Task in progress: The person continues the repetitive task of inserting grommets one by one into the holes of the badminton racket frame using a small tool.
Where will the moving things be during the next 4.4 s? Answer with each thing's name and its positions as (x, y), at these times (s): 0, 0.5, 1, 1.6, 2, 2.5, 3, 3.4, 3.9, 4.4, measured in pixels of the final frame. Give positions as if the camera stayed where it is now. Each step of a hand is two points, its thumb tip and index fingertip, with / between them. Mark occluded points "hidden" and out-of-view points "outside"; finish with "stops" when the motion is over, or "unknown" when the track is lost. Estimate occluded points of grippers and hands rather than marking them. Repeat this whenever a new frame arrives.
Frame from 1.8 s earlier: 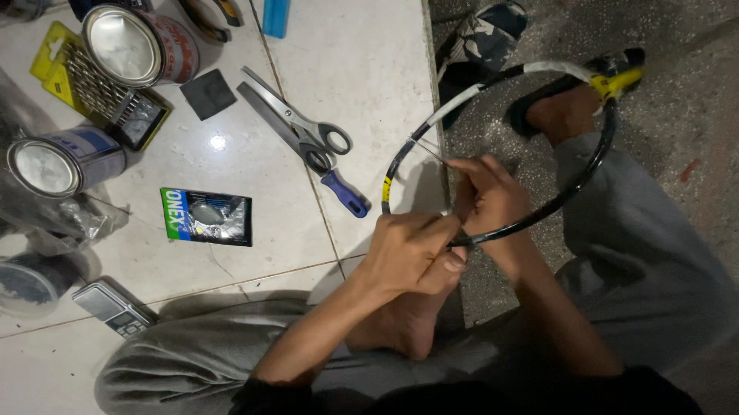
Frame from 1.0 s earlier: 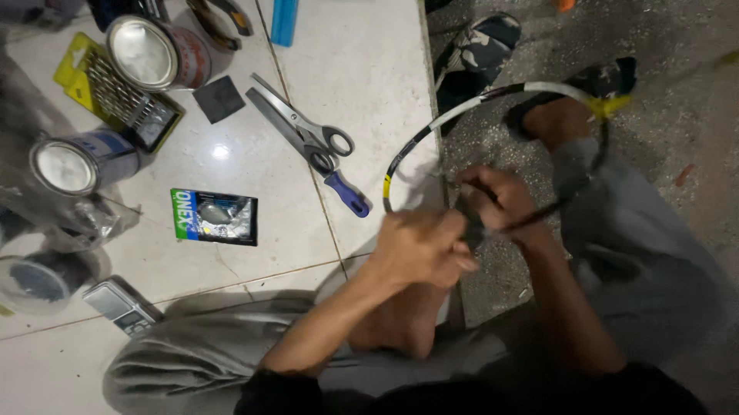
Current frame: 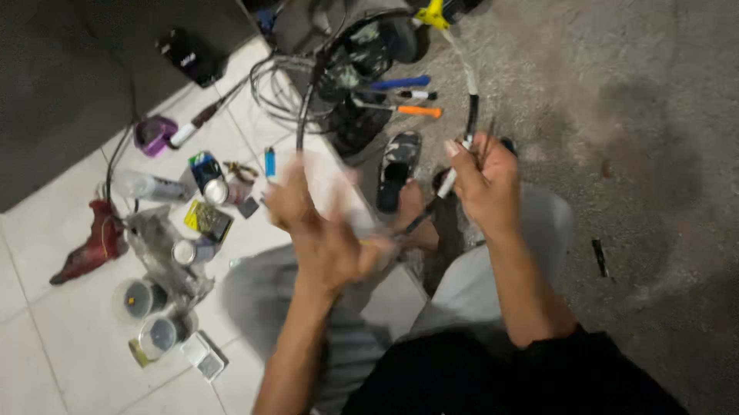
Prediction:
unstrung badminton racket with yellow grip: (393, 121) (457, 169) (441, 227) (425, 240) (421, 240) (417, 243) (417, 242) (419, 240) (421, 231) (419, 227)
thin metal needle tool: (488, 138) (539, 199) (493, 263) (453, 324) (448, 321) (447, 326) (453, 323) (444, 321) (452, 309) (437, 287)
left hand: (383, 249)/(347, 168) (431, 256)/(422, 249) (403, 285)/(396, 291) (382, 302)/(382, 312) (379, 309)/(380, 323) (379, 311)/(379, 322) (397, 308)/(381, 315) (381, 306)/(380, 318) (419, 304)/(384, 290) (418, 300)/(382, 282)
right hand: (459, 147)/(459, 163) (513, 197)/(513, 215) (477, 254)/(490, 269) (466, 344)/(459, 332) (463, 342)/(454, 329) (463, 344)/(455, 332) (467, 342)/(458, 326) (462, 338)/(449, 323) (462, 325)/(459, 314) (447, 300)/(441, 290)

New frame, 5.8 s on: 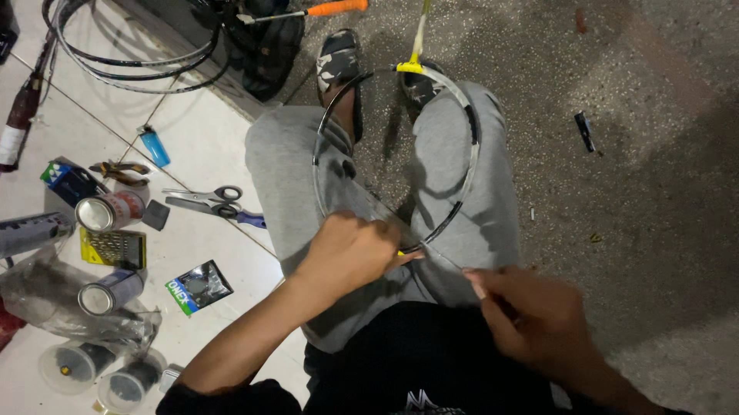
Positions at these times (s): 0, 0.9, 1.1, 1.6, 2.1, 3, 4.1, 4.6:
unstrung badminton racket with yellow grip: (398, 156) (394, 146) (395, 151) (409, 157) (410, 154) (406, 157) (393, 130) (392, 129)
thin metal needle tool: (456, 266) (472, 253) (475, 251) (448, 243) (436, 236) (454, 227) (376, 187) (403, 172)
left hand: (422, 257)/(377, 243) (370, 241)/(374, 257) (403, 256)/(375, 248) (425, 266)/(369, 247) (423, 263)/(366, 245) (420, 264)/(360, 245) (381, 220)/(327, 213) (380, 224)/(326, 213)
right hand: (487, 293)/(466, 274) (501, 288)/(481, 256) (503, 280)/(488, 258) (465, 256)/(460, 244) (457, 251)/(455, 242) (476, 253)/(463, 237) (386, 187)/(381, 175) (409, 179)/(405, 172)

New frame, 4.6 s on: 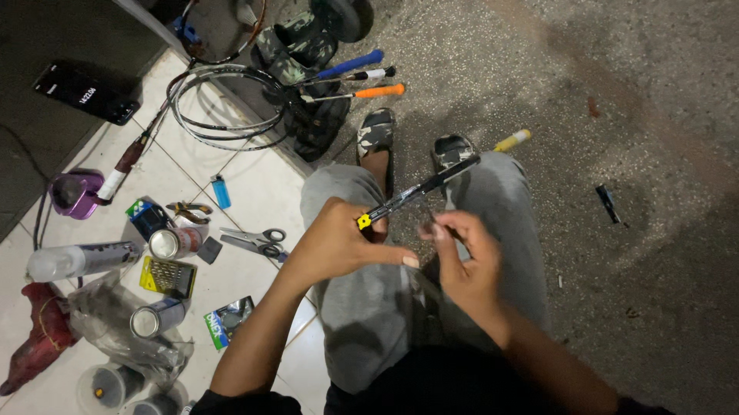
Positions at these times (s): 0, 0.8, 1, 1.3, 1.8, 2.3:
thin metal needle tool: (434, 220) (441, 260) (431, 264) (427, 262) (438, 261) (461, 239)
left hand: (413, 260)/(369, 249) (423, 277)/(371, 256) (424, 277)/(369, 255) (424, 277)/(368, 255) (423, 280)/(372, 259) (421, 286)/(370, 259)
right hand: (439, 227)/(435, 221) (450, 268)/(446, 255) (441, 275)/(437, 261) (437, 276)/(433, 262) (447, 275)/(442, 261) (473, 263)/(465, 251)

